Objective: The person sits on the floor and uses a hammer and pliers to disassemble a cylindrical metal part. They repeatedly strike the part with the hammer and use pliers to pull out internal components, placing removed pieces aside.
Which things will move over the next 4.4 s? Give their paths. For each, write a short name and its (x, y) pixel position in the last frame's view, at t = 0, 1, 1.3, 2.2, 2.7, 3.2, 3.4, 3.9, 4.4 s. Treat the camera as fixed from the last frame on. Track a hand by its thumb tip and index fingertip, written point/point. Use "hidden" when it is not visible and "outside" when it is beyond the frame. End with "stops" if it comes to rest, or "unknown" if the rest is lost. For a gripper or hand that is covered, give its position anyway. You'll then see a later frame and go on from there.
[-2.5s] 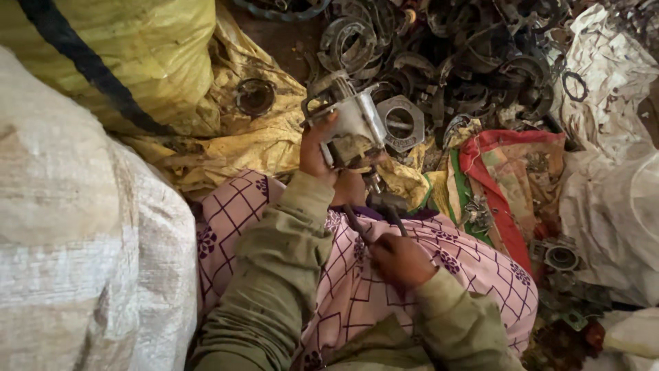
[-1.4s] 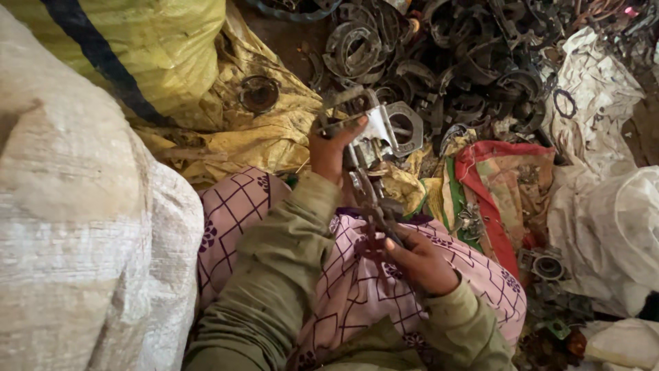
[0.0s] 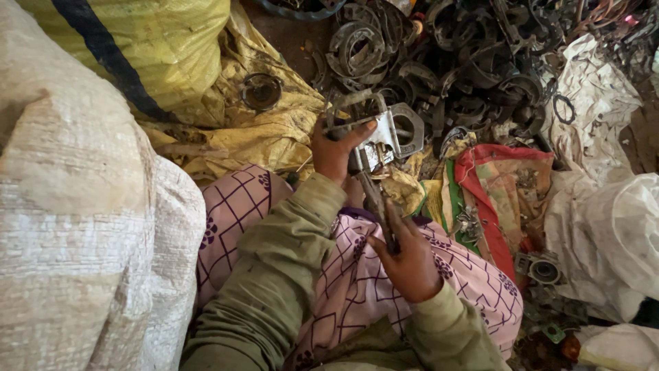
red-handled pliers: (383, 218) (378, 222) (380, 222) (379, 222) (377, 221) (373, 219) (379, 217) (367, 228) (369, 223)
left hand: (368, 128)/(341, 115) (367, 127)/(363, 116) (367, 129)/(365, 121) (359, 125)/(362, 117) (359, 125)/(366, 122) (354, 128)/(366, 124) (360, 130)/(357, 121) (343, 124)/(348, 114) (351, 127)/(362, 121)
right hand: (372, 239)/(388, 205) (397, 238)/(368, 216) (393, 239)/(368, 221) (393, 242)/(371, 219) (393, 239)/(366, 218) (391, 238)/(366, 217) (374, 244)/(368, 222) (387, 257)/(363, 231) (386, 245)/(364, 220)

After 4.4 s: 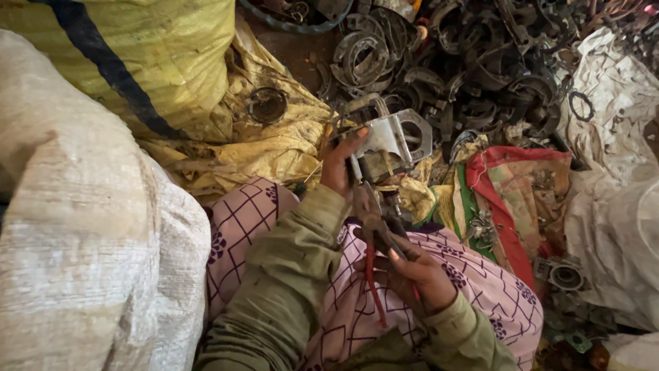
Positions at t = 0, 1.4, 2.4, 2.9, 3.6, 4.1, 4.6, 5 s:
cylindrical metal motor housing: (373, 139) (371, 139) (362, 137) stops
red-handled pliers: (378, 233) (379, 232) (395, 224) (380, 254) (385, 276) (385, 276) (385, 276) hidden
left hand: (358, 135)/(369, 128) (357, 134)/(367, 129) (361, 136)/(349, 122) (359, 134)/(348, 120) (357, 140)/(336, 120) stops
right hand: (395, 255)/(373, 228) (398, 255)/(375, 230) (395, 256)/(404, 217) (379, 251)/(382, 234) (380, 182)/(368, 189) (377, 184)/(364, 184) (378, 184)/(365, 187) (382, 191)/(374, 189)

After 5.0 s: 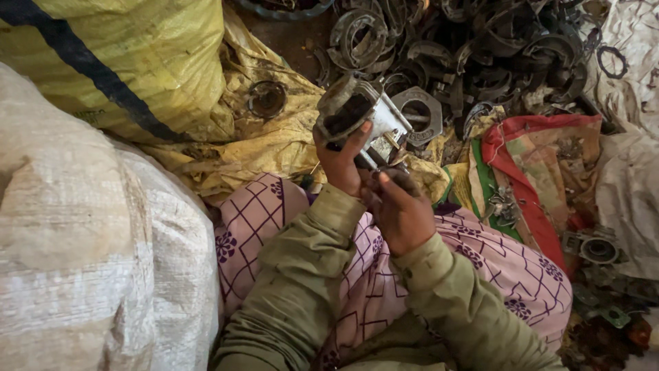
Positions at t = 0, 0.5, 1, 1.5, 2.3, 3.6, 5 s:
cylindrical metal motor housing: (364, 122) (364, 122) (365, 122) (364, 122) (366, 123) (365, 123) (342, 119)
left hand: (363, 126)/(338, 108) (364, 126)/(339, 107) (366, 127)/(342, 107) (366, 128)/(341, 107) (368, 127)/(342, 107) (362, 125)/(343, 106) (297, 117)/(333, 97)
right hand: (390, 176)/(382, 175) (385, 173)/(379, 172) (385, 167)/(373, 170) (387, 168)/(371, 174) (391, 182)/(385, 180) (385, 186)/(385, 177) (407, 212)/(411, 191)

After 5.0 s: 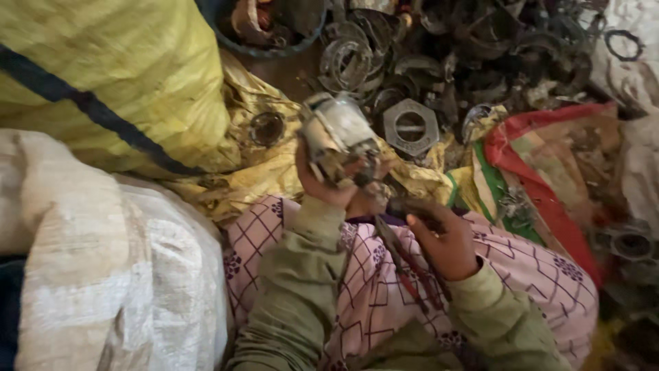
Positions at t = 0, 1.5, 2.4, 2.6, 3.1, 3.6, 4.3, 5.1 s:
cylindrical metal motor housing: (338, 138) (313, 138) (310, 137) (333, 142) (351, 150) stops
red-handled pliers: (398, 258) (400, 247) (437, 234) (394, 254) (386, 247) (388, 244) (415, 218) (388, 243)
left hand: (295, 142)/(328, 119) (267, 155)/(294, 121) (264, 147)/(292, 113) (284, 151)/(322, 123) (306, 157)/(344, 136) (309, 156)/(349, 137) (321, 151)/(335, 128) (306, 158)/(339, 136)
right hand: (408, 220)/(410, 200) (400, 259)/(407, 248) (456, 252)/(427, 226) (410, 270)/(378, 264) (394, 261)/(372, 256) (398, 262)/(374, 255) (407, 242)/(419, 231) (404, 253)/(386, 264)

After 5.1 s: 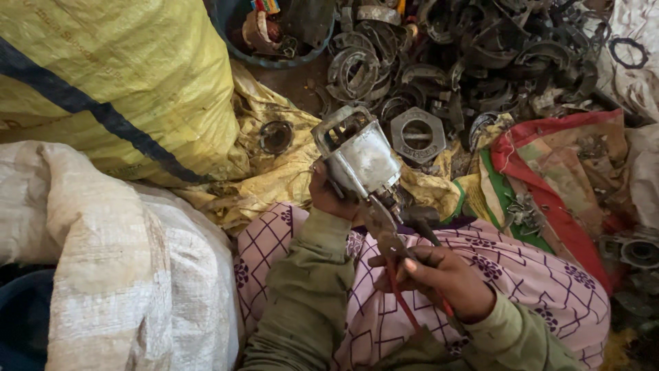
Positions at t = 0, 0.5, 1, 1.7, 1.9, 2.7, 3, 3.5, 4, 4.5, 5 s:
cylindrical metal motor housing: (358, 155) (360, 156) (361, 152) (367, 159) (367, 160) (366, 155) (363, 156) (368, 162) (369, 164) (370, 165) (343, 148)
red-handled pliers: (396, 251) (399, 251) (410, 243) (398, 258) (397, 260) (420, 222) (404, 266) (399, 264) (397, 266) (399, 264) (428, 241)
left hand: (314, 166)/(347, 144) (318, 164)/(352, 145) (327, 162)/(352, 146) (325, 168)/(358, 146) (326, 166)/(358, 146) (354, 167)/(353, 140) (329, 163)/(357, 149) (325, 171)/(360, 148) (325, 172)/(360, 148) (327, 172)/(357, 150) (311, 152)/(337, 134)
right hand: (413, 261)/(395, 272) (414, 260)/(395, 254) (400, 268)/(396, 258) (402, 273)/(377, 256) (404, 274)/(377, 258) (418, 244)/(425, 217) (409, 274)/(382, 259) (409, 272)/(379, 265) (408, 275)/(380, 273) (410, 272)/(389, 276) (419, 261)/(410, 239)

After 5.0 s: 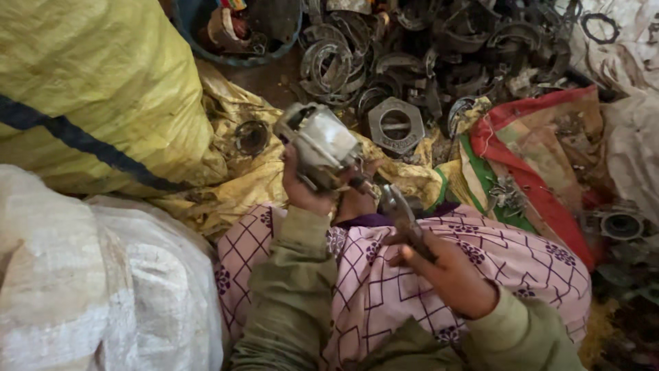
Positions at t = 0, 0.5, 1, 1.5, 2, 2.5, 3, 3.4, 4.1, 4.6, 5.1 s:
cylindrical metal motor housing: (320, 144) (336, 149) (340, 152) (325, 143) (326, 143) (341, 149) (323, 142) (348, 144) (352, 153) (351, 154) (336, 143)
red-handled pliers: (411, 231) (369, 245) (375, 245) (392, 236) (387, 229) (403, 232) (391, 196) (390, 234) (385, 246) (385, 241) (407, 236)
left hand: (288, 151)/(314, 130) (290, 159)/(321, 139) (296, 163)/(329, 139) (293, 154)/(319, 130) (334, 175)/(299, 129) (359, 191)/(314, 119) (349, 152)/(292, 133) (318, 150)/(332, 137) (311, 161)/(341, 141) (312, 159)/(339, 141) (316, 156)/(323, 133)
right hand: (403, 252)/(394, 230) (378, 256)/(352, 245) (384, 253)/(370, 262) (387, 251)/(389, 240) (393, 240)/(370, 231) (407, 225)/(393, 241) (380, 205)/(383, 208) (394, 254)/(373, 234) (393, 260)/(367, 247) (384, 254)/(367, 243) (407, 256)/(409, 220)

